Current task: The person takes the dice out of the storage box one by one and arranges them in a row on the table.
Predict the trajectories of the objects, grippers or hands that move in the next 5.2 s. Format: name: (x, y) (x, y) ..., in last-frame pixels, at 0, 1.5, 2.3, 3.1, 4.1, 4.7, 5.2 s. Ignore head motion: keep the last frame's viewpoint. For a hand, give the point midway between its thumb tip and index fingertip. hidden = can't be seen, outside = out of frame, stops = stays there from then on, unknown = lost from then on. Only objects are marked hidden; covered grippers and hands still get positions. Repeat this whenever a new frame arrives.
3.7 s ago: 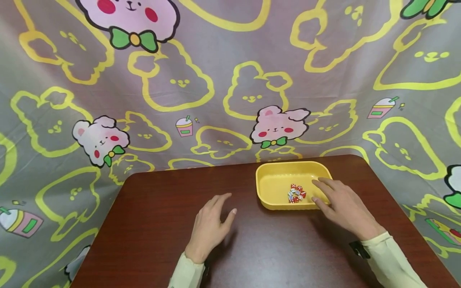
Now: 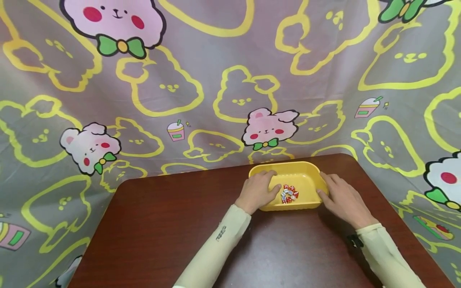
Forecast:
left hand: (279, 180) (285, 180) (284, 191) (283, 193) (283, 193) (281, 193) (279, 190)

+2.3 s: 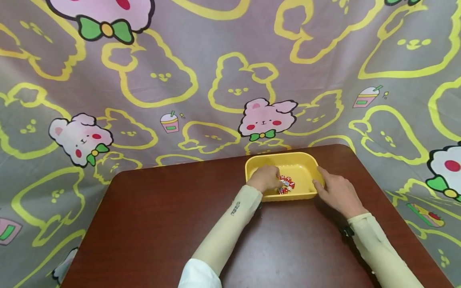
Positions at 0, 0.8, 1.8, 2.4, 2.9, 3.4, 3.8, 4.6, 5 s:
left hand: (281, 184) (280, 186) (279, 186) (277, 186) (276, 183) (276, 179) (276, 180) (267, 183) (259, 184)

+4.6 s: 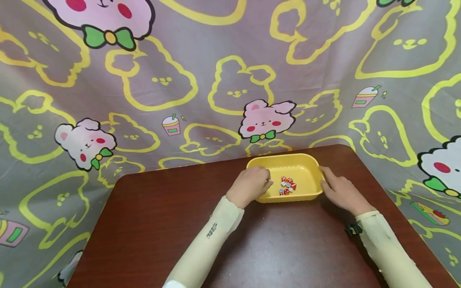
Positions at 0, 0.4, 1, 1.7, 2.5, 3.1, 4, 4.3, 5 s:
small white die: hidden (258, 182) (251, 186) (236, 190) (219, 196) (215, 202) (215, 209) stops
left hand: (268, 183) (260, 184) (252, 189) (236, 192) (219, 198) (213, 204) (215, 211) stops

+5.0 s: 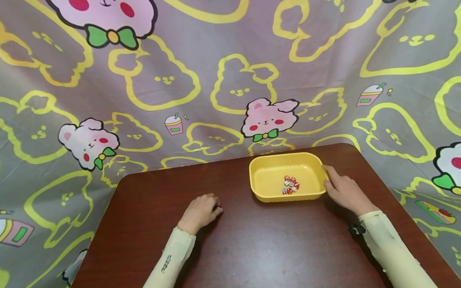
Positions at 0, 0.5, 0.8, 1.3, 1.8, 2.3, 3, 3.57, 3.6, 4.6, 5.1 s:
left hand: (220, 210) (223, 204) (225, 198) (233, 190) (240, 186) (251, 181) (260, 182) (265, 180) (266, 180) (276, 176) (282, 175)

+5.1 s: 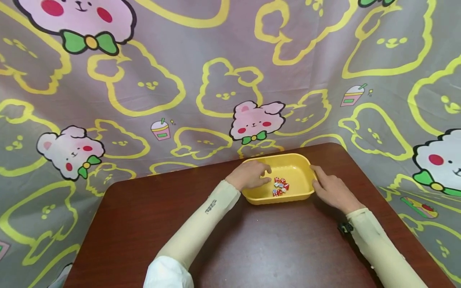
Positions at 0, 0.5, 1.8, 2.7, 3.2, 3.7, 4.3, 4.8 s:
left hand: (271, 177) (276, 179) (280, 185) (276, 185) (274, 183) (274, 184) (277, 185) (283, 184)

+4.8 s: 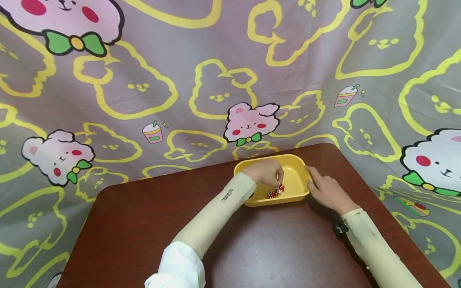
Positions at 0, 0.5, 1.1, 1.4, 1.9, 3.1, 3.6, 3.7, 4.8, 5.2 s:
small white die: (279, 183) (279, 182) (277, 184) (273, 185) (263, 185) (238, 192) (227, 197) (227, 198) (211, 210) (206, 212)
left hand: (278, 186) (279, 184) (276, 184) (274, 187) (265, 187) (238, 195) (229, 200) (229, 201) (212, 212) (207, 215)

